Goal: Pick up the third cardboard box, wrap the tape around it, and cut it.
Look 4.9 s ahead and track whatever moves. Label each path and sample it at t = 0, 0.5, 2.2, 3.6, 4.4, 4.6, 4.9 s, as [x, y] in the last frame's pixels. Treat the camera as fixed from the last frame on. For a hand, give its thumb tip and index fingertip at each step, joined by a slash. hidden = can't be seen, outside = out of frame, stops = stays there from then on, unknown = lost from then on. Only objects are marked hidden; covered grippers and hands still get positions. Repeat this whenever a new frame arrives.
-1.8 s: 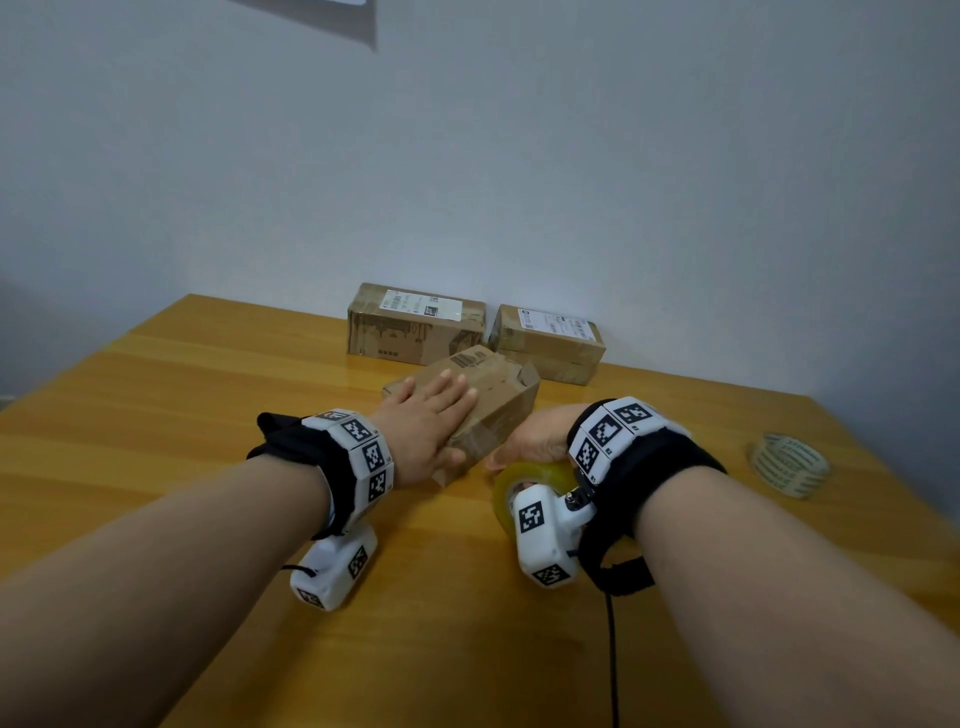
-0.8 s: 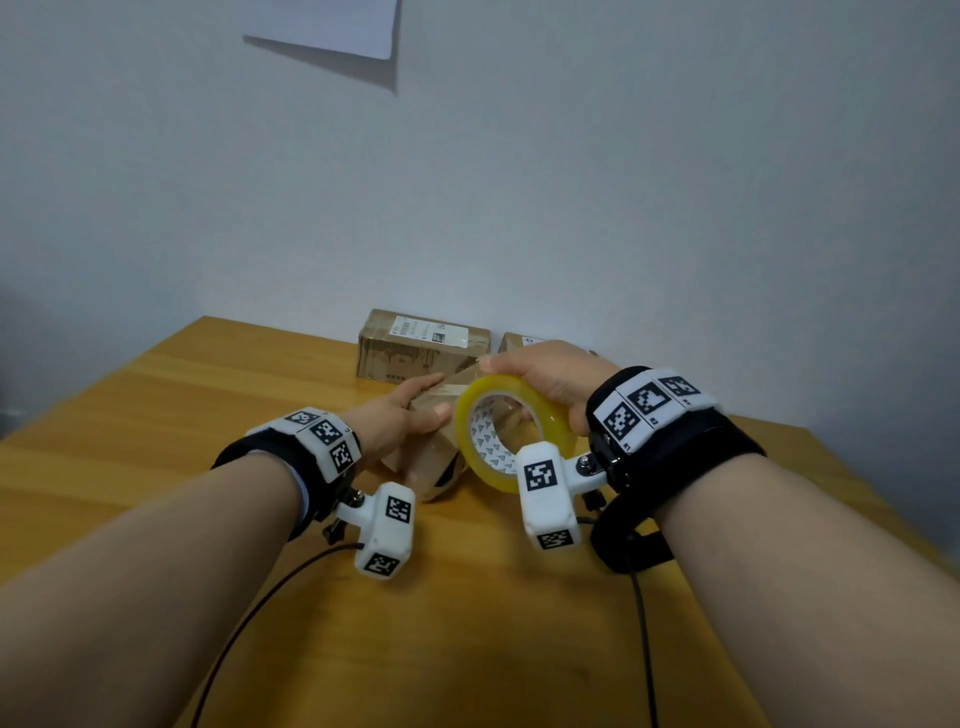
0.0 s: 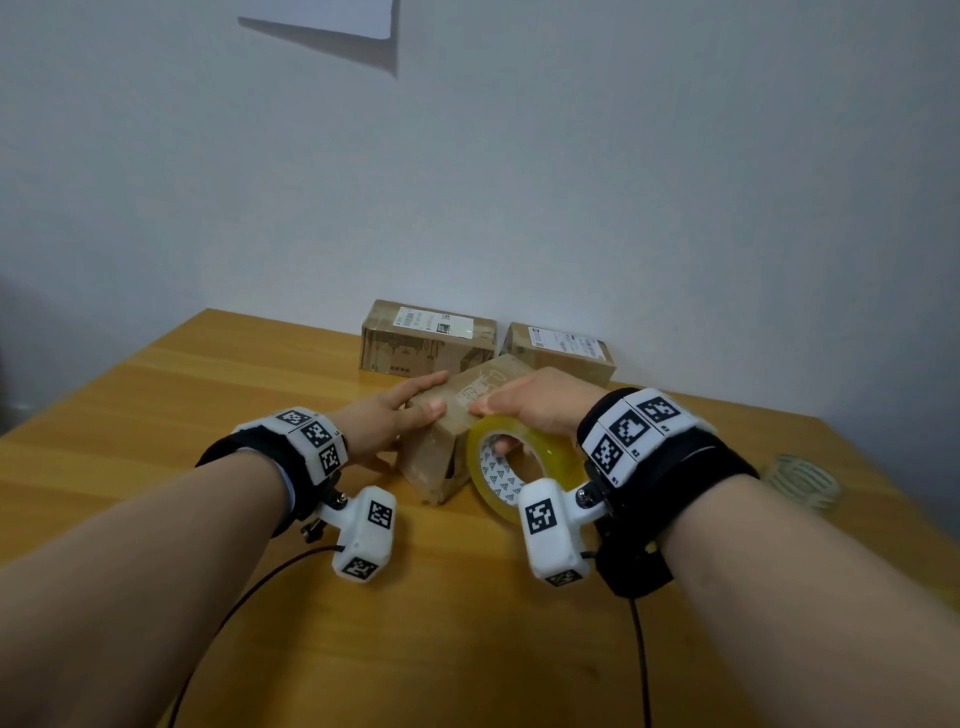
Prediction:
small brown cardboard box: [458, 423] [460, 423] [528, 411] [493, 401] [505, 399] [517, 401] [517, 401]
yellowish packing tape roll: [521, 467] [519, 471] [473, 465] [471, 464] [468, 449] stops
black-handled scissors: hidden hidden [637, 477] [469, 353] [494, 341] [539, 383] [576, 414]
left hand: [445, 398]/[446, 372] [458, 370]/[444, 404] [460, 413]/[490, 378] [488, 420]/[476, 433] [488, 409]/[473, 425] [499, 412]/[475, 424] [487, 414]/[474, 421]
right hand: [474, 408]/[487, 420] [471, 408]/[485, 422] [629, 489]/[640, 494] [473, 391]/[469, 352] [491, 368]/[488, 343] [538, 408]/[525, 393] [580, 430]/[567, 435]

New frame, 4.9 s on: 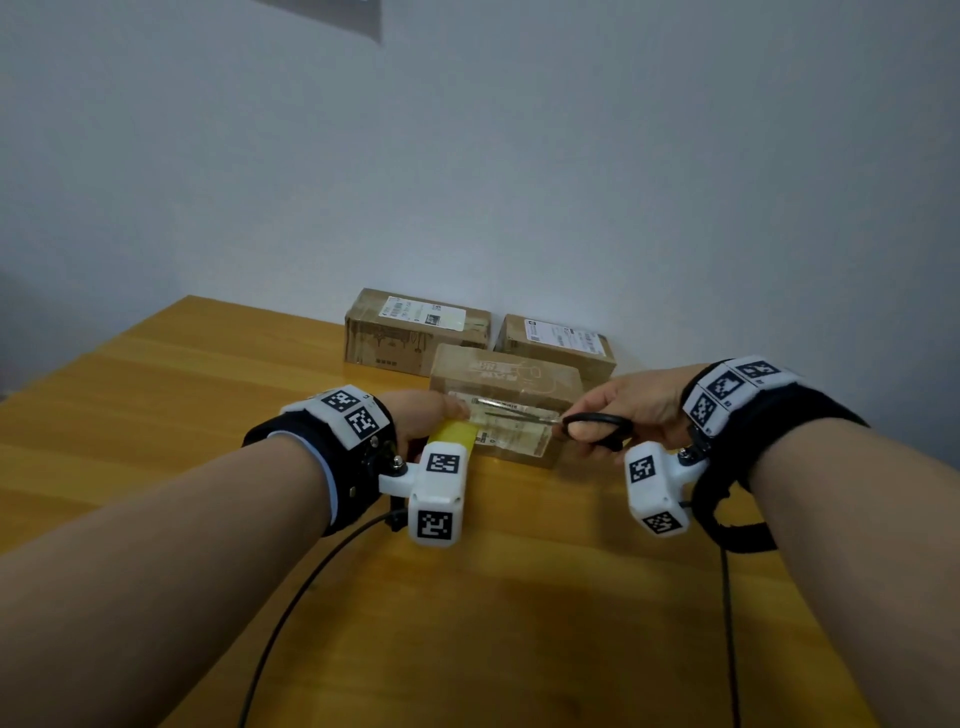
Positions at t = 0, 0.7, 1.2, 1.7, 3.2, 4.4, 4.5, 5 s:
small brown cardboard box: [502, 402] [502, 402] [502, 402] [490, 405] [474, 411] [478, 410] [483, 406] [488, 401]
yellowish packing tape roll: [449, 447] [444, 463] [386, 456] [372, 451] [347, 448] [337, 391] [268, 361] [237, 403]
black-handled scissors: [559, 422] [523, 428] [516, 493] [478, 527] stops
left hand: [470, 415]/[459, 421] [471, 425]/[460, 432] [428, 421]/[411, 424] [416, 416]/[399, 414] [394, 384]/[396, 406] [372, 413]/[382, 354] [342, 395]/[352, 338] [380, 416]/[342, 330]
right hand: [567, 437]/[557, 439] [536, 454]/[523, 437] [536, 509]/[525, 477] [466, 381]/[488, 375] [414, 364]/[437, 371] [476, 373]/[474, 380] [514, 359]/[511, 370] [492, 381]/[509, 388]

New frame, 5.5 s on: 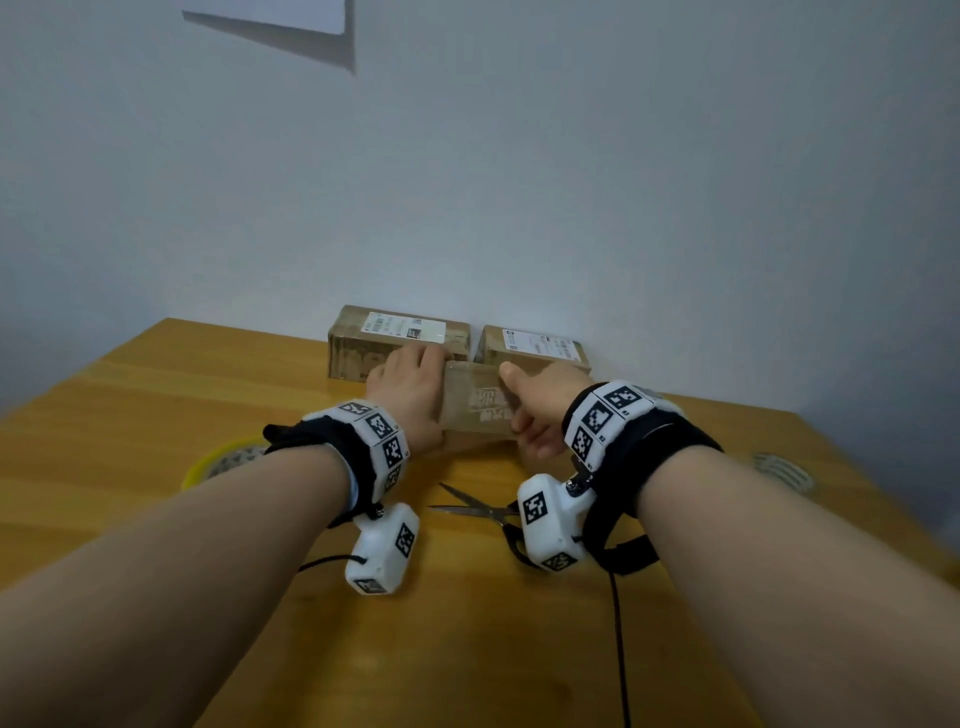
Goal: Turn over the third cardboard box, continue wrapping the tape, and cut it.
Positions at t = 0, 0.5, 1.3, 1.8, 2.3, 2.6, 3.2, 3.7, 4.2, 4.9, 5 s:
small brown cardboard box: [483, 401] [481, 438] [458, 446] [453, 451] [460, 452] [465, 453] [465, 456] [446, 440] [419, 432] [390, 441] [390, 441]
yellowish packing tape roll: [233, 468] [233, 468] [233, 468] [233, 468] [233, 468] [233, 468] [233, 468] [233, 468] [222, 486] [208, 511] [203, 486]
left hand: [452, 438]/[446, 359] [420, 431]/[396, 369] [420, 421]/[417, 405] [414, 401]/[404, 419] [434, 421]/[404, 407] [392, 402]/[402, 411] [450, 457]/[421, 399] [414, 419]/[427, 409] [343, 410]/[328, 377] [235, 500]/[233, 498] [232, 477]/[223, 477]
right hand: [507, 364]/[517, 419] [483, 421]/[505, 427] [437, 424]/[480, 413] [431, 430]/[476, 429] [456, 441]/[481, 443] [480, 427]/[483, 436] [502, 432]/[534, 437] [500, 429]/[509, 459] [482, 436]/[490, 466] [412, 404]/[422, 438] [401, 402]/[414, 439]

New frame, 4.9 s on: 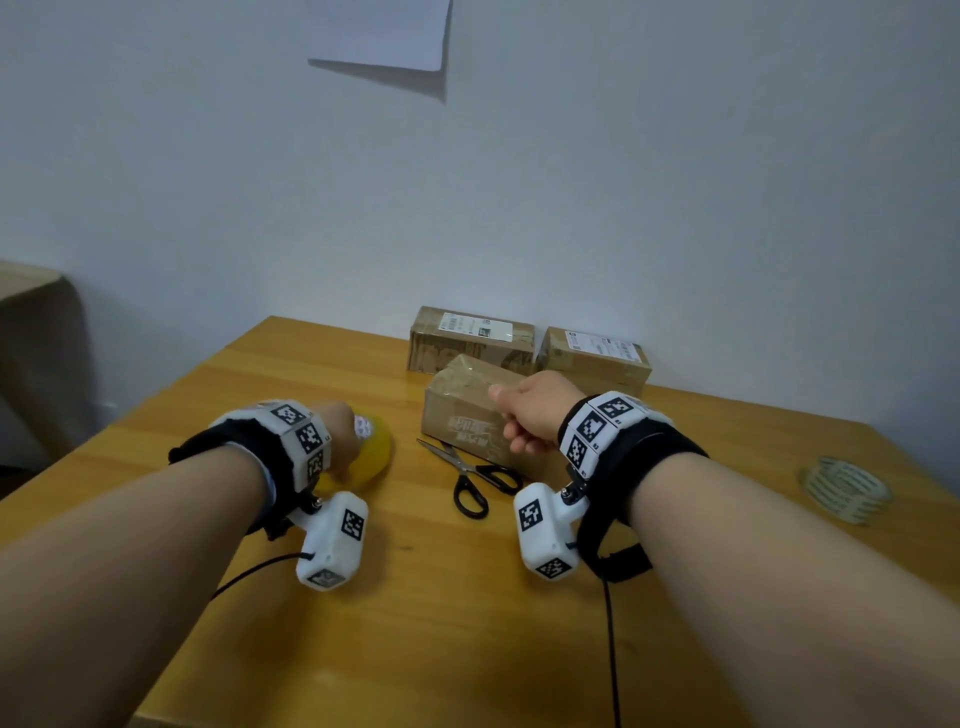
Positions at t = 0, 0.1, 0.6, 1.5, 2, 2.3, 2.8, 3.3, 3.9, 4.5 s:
small brown cardboard box: [480, 416] [482, 414] [505, 418] stops
yellowish packing tape roll: [354, 453] [355, 433] [460, 351] [505, 344] [499, 349] [528, 322] [520, 309] [523, 309] [522, 303] [503, 322]
left hand: [348, 461]/[346, 460] [348, 441]/[340, 441] [456, 380]/[449, 363] [486, 380]/[501, 356] [484, 366]/[497, 352] [457, 351]/[463, 350] [485, 365]/[494, 367] [479, 351]/[508, 368] [478, 339]/[495, 354] [472, 317]/[473, 326]
right hand: [495, 387]/[502, 418] [487, 385]/[496, 417] [479, 363]/[463, 344] [527, 301]/[520, 318] [503, 326]/[507, 342] [537, 311]/[537, 330] [531, 309]/[529, 319] [534, 308]/[532, 320] [532, 307]/[531, 316] [529, 321]/[555, 348]

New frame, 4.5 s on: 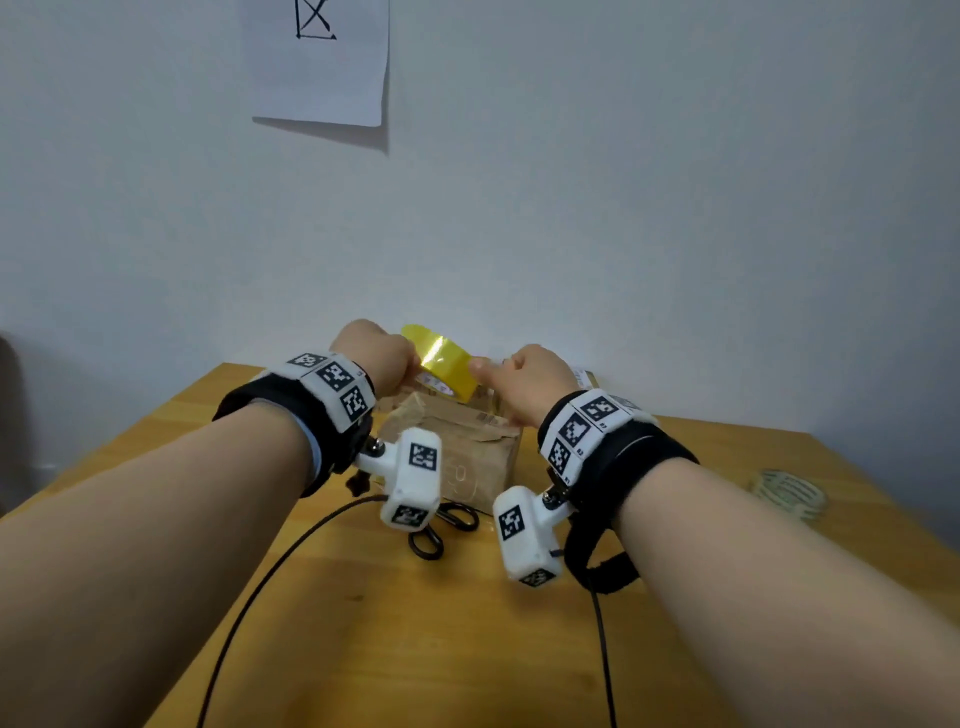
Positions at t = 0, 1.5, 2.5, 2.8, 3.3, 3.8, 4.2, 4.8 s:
yellowish packing tape roll: [441, 363] [474, 409] [484, 463] [514, 471] [551, 458] [573, 463] [603, 478] [577, 478]
left hand: [413, 359]/[414, 368] [436, 361]/[438, 383] [418, 403]/[431, 400] [468, 384]/[465, 386] [485, 367]/[493, 367] [514, 398]/[509, 406] [459, 418]/[480, 413] [489, 467]/[501, 437]
right hand: [469, 360]/[497, 384] [495, 399]/[468, 348] [442, 405]/[451, 412] [482, 425]/[471, 401] [507, 395]/[511, 400] [524, 406]/[526, 413] [573, 422]/[575, 422] [548, 425]/[553, 428]

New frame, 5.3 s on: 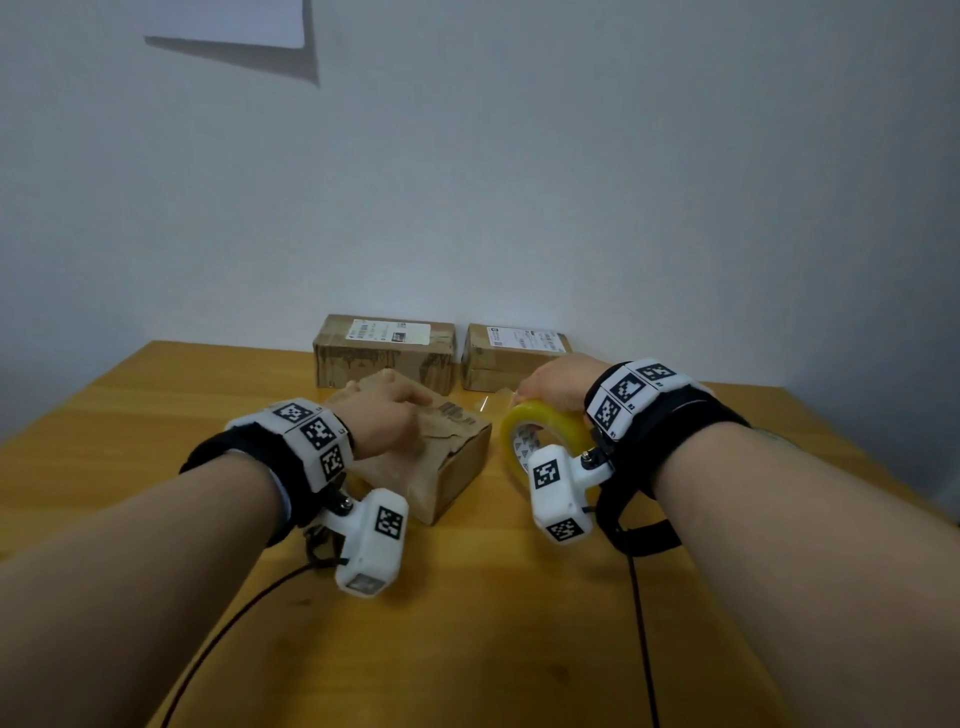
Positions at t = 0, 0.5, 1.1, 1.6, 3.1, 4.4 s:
small brown cardboard box: [417, 447] [464, 458] [478, 474] stops
yellowish packing tape roll: [543, 446] [566, 443] [536, 426] [529, 421] [572, 466] [581, 497]
left hand: [410, 424]/[444, 405] [443, 463]/[485, 436] [488, 369]/[470, 384] [476, 372]/[465, 380] [394, 433]/[388, 465] [416, 474]/[414, 489]
right hand: [516, 392]/[525, 399] [527, 401]/[545, 396] [490, 370]/[505, 370] [479, 361]/[492, 373] [506, 421]/[519, 435] [521, 460]/[534, 462]

